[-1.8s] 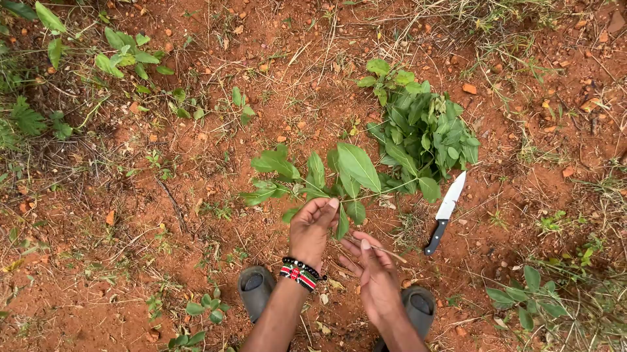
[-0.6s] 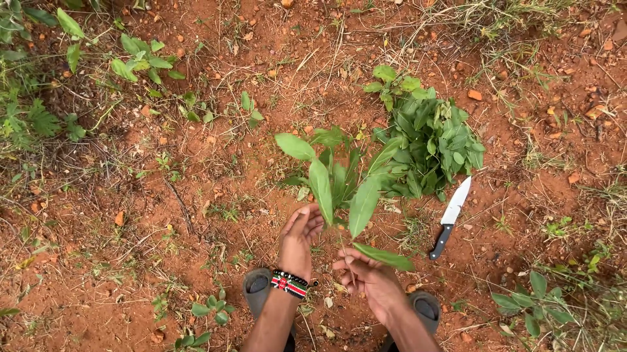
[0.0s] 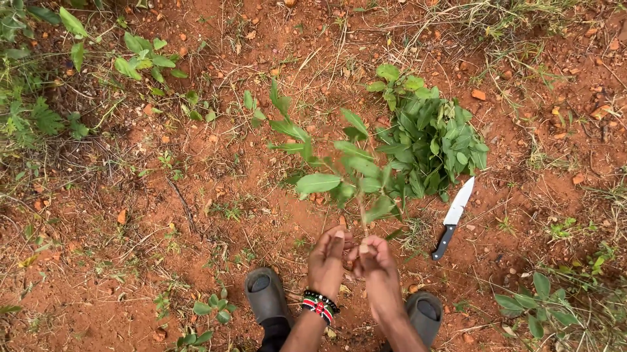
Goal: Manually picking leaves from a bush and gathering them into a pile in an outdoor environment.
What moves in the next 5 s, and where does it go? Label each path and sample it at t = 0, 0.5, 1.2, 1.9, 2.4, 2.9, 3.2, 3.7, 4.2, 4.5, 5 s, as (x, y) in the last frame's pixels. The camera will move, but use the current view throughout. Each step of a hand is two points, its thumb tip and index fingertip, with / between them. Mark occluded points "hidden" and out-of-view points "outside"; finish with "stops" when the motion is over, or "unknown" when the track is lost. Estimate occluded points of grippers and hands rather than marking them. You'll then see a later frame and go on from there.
leafy forked branch: (338, 166) (394, 132) (321, 165) (331, 162) (331, 160) (324, 155) (321, 159) (336, 161) (335, 161) (333, 165) (319, 169)
left hand: (340, 235)/(345, 229) (318, 257)/(324, 251) (315, 234)/(331, 242) (355, 224)/(361, 218) (341, 222)/(355, 216) (343, 208)/(348, 206) (344, 209)/(347, 206) (346, 235)/(351, 228) (349, 238)/(350, 229) (345, 242)/(349, 233) (328, 238)/(333, 232)
right hand: (365, 247)/(359, 242) (372, 204)/(357, 207) (357, 225)/(346, 225) (359, 243)/(356, 231) (359, 237)/(355, 226) (352, 227)/(349, 218) (365, 216)/(367, 208) (379, 209)/(381, 200) (376, 209)/(377, 199) (378, 214)/(373, 208) (412, 212)/(406, 202)

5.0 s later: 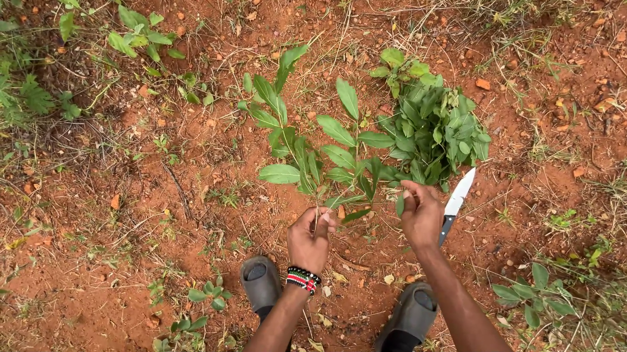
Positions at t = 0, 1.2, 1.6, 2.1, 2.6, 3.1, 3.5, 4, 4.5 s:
leafy forked branch: (318, 149) (330, 152) (341, 151) (352, 143) (345, 147) (342, 162) (343, 151) (319, 134) (325, 143)
handful of plucked green leaves: (401, 203) (389, 214) (389, 206) (390, 197) (380, 197) (385, 206) (380, 209) (361, 210) (356, 197)
left hand: (324, 216)/(329, 211) (329, 197)/(334, 193) (301, 191)/(336, 193) (358, 209)/(360, 199) (364, 207)/(363, 214) (350, 188)/(357, 183) (349, 188)/(355, 176) (340, 194)/(348, 179) (335, 181)/(342, 173)
right hand: (407, 197)/(402, 186) (371, 213)/(373, 211) (370, 201)/(369, 195) (372, 187)/(372, 178) (360, 188)/(361, 178) (356, 203)/(363, 178) (354, 205)/(362, 187) (345, 203)/(345, 187) (343, 194)/(343, 186)

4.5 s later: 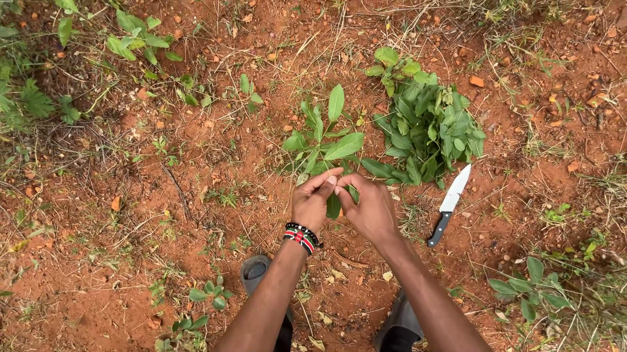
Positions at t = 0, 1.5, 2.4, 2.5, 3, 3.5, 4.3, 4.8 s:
leafy forked branch: (321, 142) (316, 73) outside outside hidden hidden hidden hidden
left hand: (332, 179)/(339, 171) (397, 99)/(405, 96) outside outside unknown
right hand: (339, 192)/(339, 184) (401, 140)/(404, 133) unknown

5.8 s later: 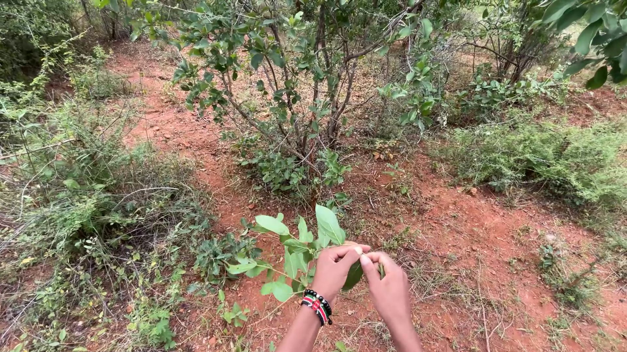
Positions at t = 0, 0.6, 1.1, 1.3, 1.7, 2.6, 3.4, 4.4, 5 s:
leafy forked branch: (294, 252) (297, 245) (283, 242) (288, 246) (317, 236) (311, 240) (324, 248) (320, 257) (323, 245)
handful of plucked green leaves: (380, 270) (353, 281) (358, 281) (357, 283) (360, 285) (381, 286) (375, 269) (368, 269) (390, 265)
left hand: (359, 251)/(367, 252) (343, 245)/(350, 241) (339, 244)/(347, 243) (342, 246)/(352, 247) (346, 249)/(357, 248) (361, 260)/(369, 265) (359, 278)/(363, 283) (354, 273)/(358, 282) (358, 269)/(363, 277)
right hand: (365, 260)/(366, 263) (362, 257)/(351, 268) (351, 263)/(342, 266) (351, 266)/(344, 269) (354, 267)/(348, 272) (388, 260)/(377, 265) (364, 268)/(359, 258) (360, 267)/(362, 267) (398, 254)/(394, 257)

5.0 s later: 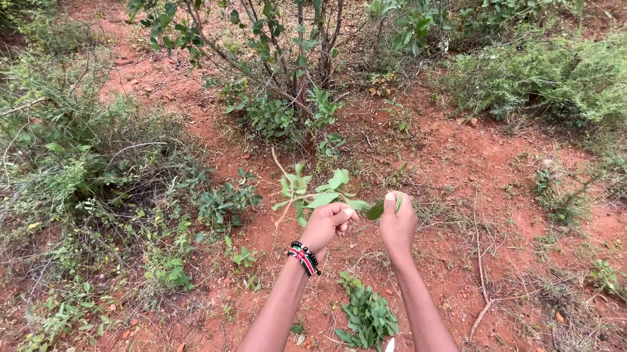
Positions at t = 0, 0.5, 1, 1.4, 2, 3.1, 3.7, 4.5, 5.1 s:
leafy forked branch: (313, 194) (335, 202) (313, 198) (315, 205) (327, 195) (321, 196) (322, 209) (322, 213) (310, 201)
handful of plucked green leaves: (384, 207) (387, 221) (375, 220) (374, 222) (368, 221) (368, 220) (376, 218) (370, 227) (358, 241)
left hand: (351, 213)/(356, 221) (348, 210)/(353, 220) (343, 212)/(345, 221) (346, 214)/(346, 225) (349, 212)/(349, 224) (353, 216)/(353, 221) (358, 228)/(359, 228) (349, 229)/(354, 236) (341, 220)/(350, 226)
right hand: (391, 196)/(388, 199) (384, 192)/(383, 206) (355, 214)/(348, 209) (355, 214)/(347, 211) (356, 216)/(351, 208) (358, 212)/(360, 210) (367, 210)/(370, 209) (354, 220)/(359, 226) (344, 234)/(347, 235)

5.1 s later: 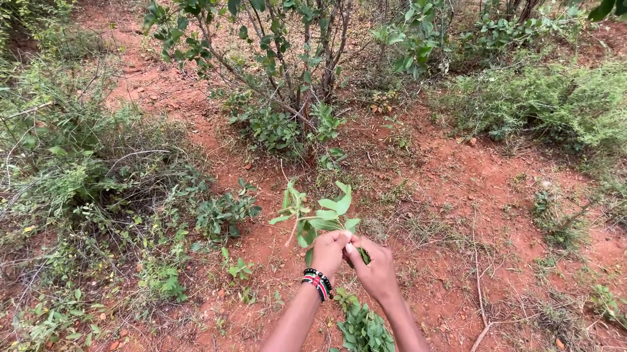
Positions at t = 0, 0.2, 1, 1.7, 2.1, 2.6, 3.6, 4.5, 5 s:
leafy forked branch: (315, 213) (300, 213) (325, 218) (330, 227) (327, 232) (330, 229) (333, 213) (325, 216) (322, 230)
handful of plucked green leaves: (362, 255) (360, 266) (366, 250) (374, 245) (387, 255) (388, 257) (358, 267) (359, 274) (361, 260)
left hand: (346, 233)/(354, 240) (331, 229)/(339, 236) (347, 247)/(350, 256) (348, 260)/(352, 271) (344, 253)/(349, 265) (343, 252)/(348, 263) (339, 234)/(345, 243) (345, 246)/(349, 265) (349, 247)/(349, 259)
right hand: (349, 248)/(352, 249) (354, 253)/(362, 267) (352, 246)/(348, 234) (370, 236)/(370, 234) (383, 235)/(386, 246) (386, 242)/(395, 243) (347, 235)/(337, 227) (351, 248)/(347, 232) (354, 254)/(349, 249)

